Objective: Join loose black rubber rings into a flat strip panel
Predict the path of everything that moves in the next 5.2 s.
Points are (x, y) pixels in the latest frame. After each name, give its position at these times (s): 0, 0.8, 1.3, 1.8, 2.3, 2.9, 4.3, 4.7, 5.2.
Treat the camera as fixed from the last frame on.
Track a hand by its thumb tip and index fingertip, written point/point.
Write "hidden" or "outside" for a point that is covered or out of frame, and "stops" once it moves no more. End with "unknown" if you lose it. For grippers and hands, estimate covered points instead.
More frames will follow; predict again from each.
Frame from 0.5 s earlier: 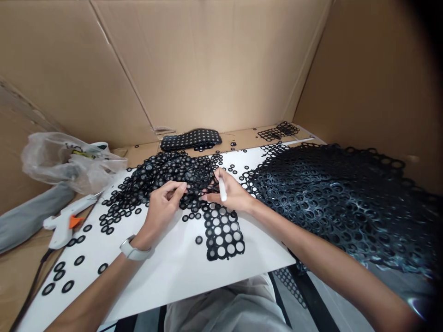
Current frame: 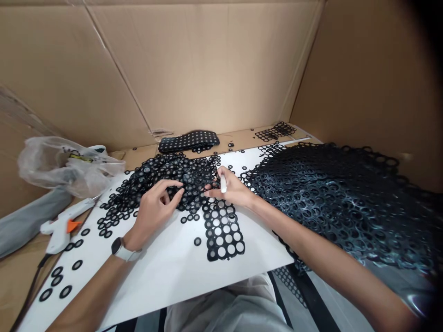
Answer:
black rubber lattice strip with open holes: (221, 219) (216, 216) (217, 217) (215, 214) (212, 217) (216, 210) (209, 205) (217, 190) (213, 203)
white pen-shaped tool: (223, 183) (221, 189) (221, 193) (226, 184) (221, 192) (224, 184) (219, 197) (225, 186) (224, 186)
left hand: (184, 192)/(183, 187) (192, 194)/(192, 189) (168, 181)/(176, 190) (193, 197)/(194, 186) (191, 196)/(196, 197) (179, 188)/(183, 182) (186, 191)/(190, 191) (177, 192)/(185, 188) (195, 200)/(195, 187)
right hand: (204, 197)/(219, 177) (194, 200)/(207, 183) (196, 202)/(210, 186) (198, 189)/(213, 180) (193, 204)/(211, 186) (201, 188)/(215, 178) (206, 192)/(213, 187) (210, 183)/(221, 175) (198, 191)/(215, 179)

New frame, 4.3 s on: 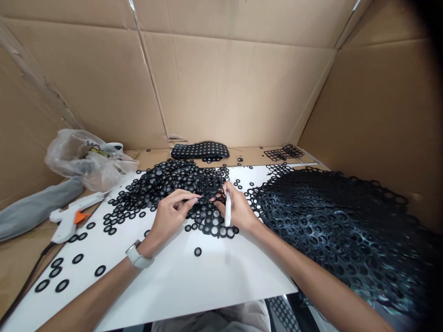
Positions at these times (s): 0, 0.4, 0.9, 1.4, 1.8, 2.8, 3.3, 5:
black rubber lattice strip with open holes: (217, 215) (226, 201) (222, 214) (220, 214) (218, 215) (220, 211) (218, 210) (218, 201)
white pen-shaped tool: (228, 208) (235, 199) (236, 199) (234, 202) (231, 208) (236, 201) (231, 206) (234, 198)
left hand: (198, 198)/(201, 199) (189, 198)/(196, 195) (205, 208)/(206, 196) (203, 205)/(203, 197) (204, 209)/(209, 204) (202, 207)/(207, 198) (204, 205)/(207, 202) (205, 207)/(205, 197)
right hand: (216, 202)/(224, 198) (221, 194)/(232, 187) (210, 200)/(227, 191) (207, 208)/(224, 194) (206, 212)/(221, 198) (209, 201)/(222, 195) (205, 210)/(219, 198) (209, 201)/(222, 192)

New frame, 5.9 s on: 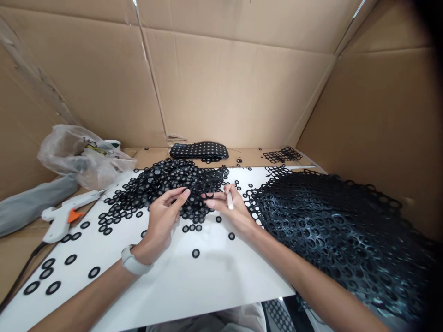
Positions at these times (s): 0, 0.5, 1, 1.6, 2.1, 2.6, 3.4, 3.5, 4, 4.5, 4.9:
black rubber lattice strip with open holes: (215, 196) (215, 198) (220, 194) (223, 190) (216, 198) (223, 188) (216, 197) (216, 197) (215, 198) (218, 200) (234, 188)
white pen-shaped tool: (230, 200) (228, 208) (231, 207) (232, 202) (230, 213) (232, 202) (231, 207) (232, 207) (233, 210) (228, 213) (246, 192)
left hand: (192, 191)/(187, 190) (202, 200)/(200, 198) (189, 191)/(188, 198) (189, 194)/(189, 189) (203, 205)/(204, 208) (171, 180)/(170, 175) (200, 203)/(201, 198) (200, 204)/(201, 198) (201, 207)/(202, 202) (183, 189)/(186, 198) (176, 190)/(179, 188)
right hand: (207, 202)/(226, 193) (204, 205)/(219, 197) (208, 205)/(222, 196) (210, 197)/(228, 191) (203, 210)/(222, 197) (211, 203)/(225, 191) (207, 203)/(223, 199) (207, 203)/(223, 199) (206, 206)/(224, 200) (210, 211)/(223, 199) (231, 186)/(242, 184)

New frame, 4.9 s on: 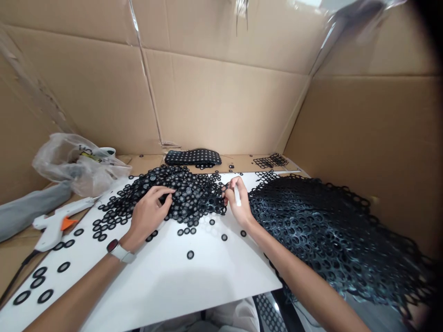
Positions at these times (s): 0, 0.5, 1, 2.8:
black rubber lattice strip with open holes: (226, 192) (309, 148) hidden hidden
white pen-shaped tool: (237, 196) (344, 155) outside (220, 148)
black rubber sheet filled with rings: (193, 157) (193, 157) (193, 157) (173, 156)
left hand: (171, 196)/(175, 193) (169, 195)/(173, 193) (169, 195)/(173, 194) (193, 230)/(195, 221)
right hand: (223, 190)/(234, 188) (314, 143)/(323, 145) outside (210, 144)/(213, 139)

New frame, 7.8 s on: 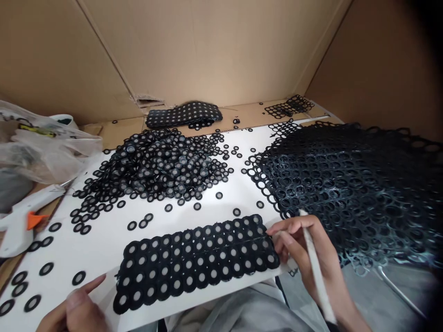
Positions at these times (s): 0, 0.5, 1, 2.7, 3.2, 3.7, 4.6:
white pen-shaped tool: (315, 267) (342, 257) (314, 242) (332, 301) (328, 308) (325, 315) hidden
right hand: (285, 230)/(288, 234) (322, 230)/(279, 249) (289, 231)/(294, 253) (299, 283)/(295, 274) unknown

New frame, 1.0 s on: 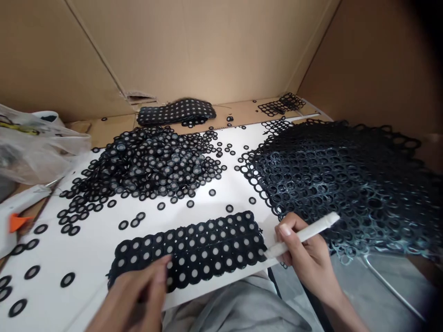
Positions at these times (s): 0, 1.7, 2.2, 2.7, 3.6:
white pen-shaped tool: (302, 235) (318, 290) (315, 296) (311, 303) hidden
right hand: (280, 225)/(284, 246) (289, 274)/(285, 266) unknown

